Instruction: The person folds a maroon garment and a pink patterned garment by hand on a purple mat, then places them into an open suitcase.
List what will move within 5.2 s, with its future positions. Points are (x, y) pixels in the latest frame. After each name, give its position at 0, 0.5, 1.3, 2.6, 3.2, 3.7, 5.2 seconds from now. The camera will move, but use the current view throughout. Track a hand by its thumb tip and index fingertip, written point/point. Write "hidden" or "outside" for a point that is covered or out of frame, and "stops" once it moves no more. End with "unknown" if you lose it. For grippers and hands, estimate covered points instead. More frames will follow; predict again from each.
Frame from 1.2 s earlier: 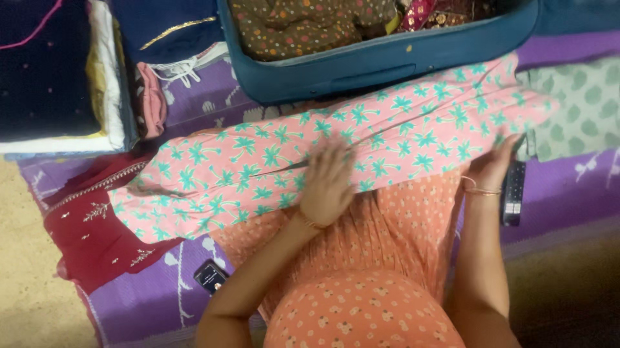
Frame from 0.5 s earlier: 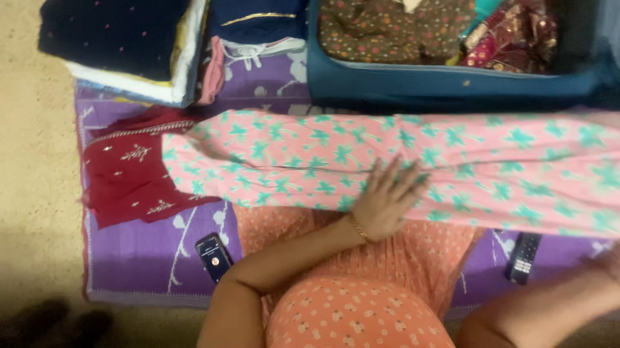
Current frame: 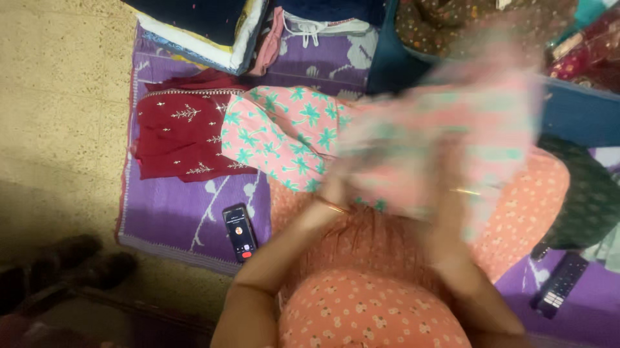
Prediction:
pink garment with teal palm tree print: (387, 145) (365, 150) (345, 155) (323, 132) (319, 127) (373, 152) (440, 183)
left hand: (364, 163)/(382, 140) (280, 123)/(294, 115) (267, 122)/(259, 116) (227, 90)/(231, 80) (227, 82)/(250, 66) (264, 126)/(258, 116) (352, 156)/(336, 133)
right hand: (376, 197)/(402, 151) (308, 191)/(307, 138) (445, 147)/(449, 142) (430, 188)/(436, 170) (387, 183)/(400, 163) (517, 203)/(503, 201) (558, 249)/(558, 233)

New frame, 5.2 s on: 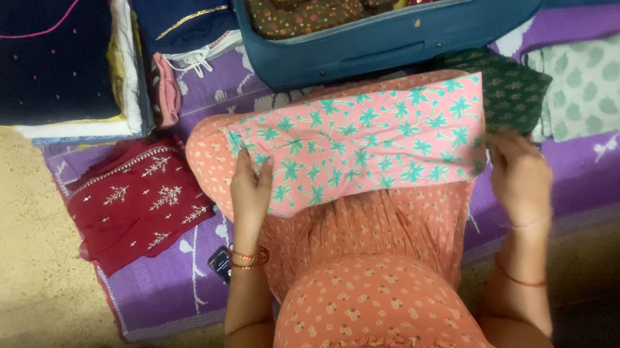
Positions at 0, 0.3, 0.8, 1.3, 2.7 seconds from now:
left hand: (269, 160)/(246, 147) (268, 169)/(248, 143) (323, 154)/(313, 127) (328, 159)/(298, 126) (402, 153)/(407, 123)
right hand: (489, 150)/(483, 135) (416, 131)/(435, 96) (416, 122)/(437, 88) (420, 119)/(448, 87) (463, 174)/(477, 148)

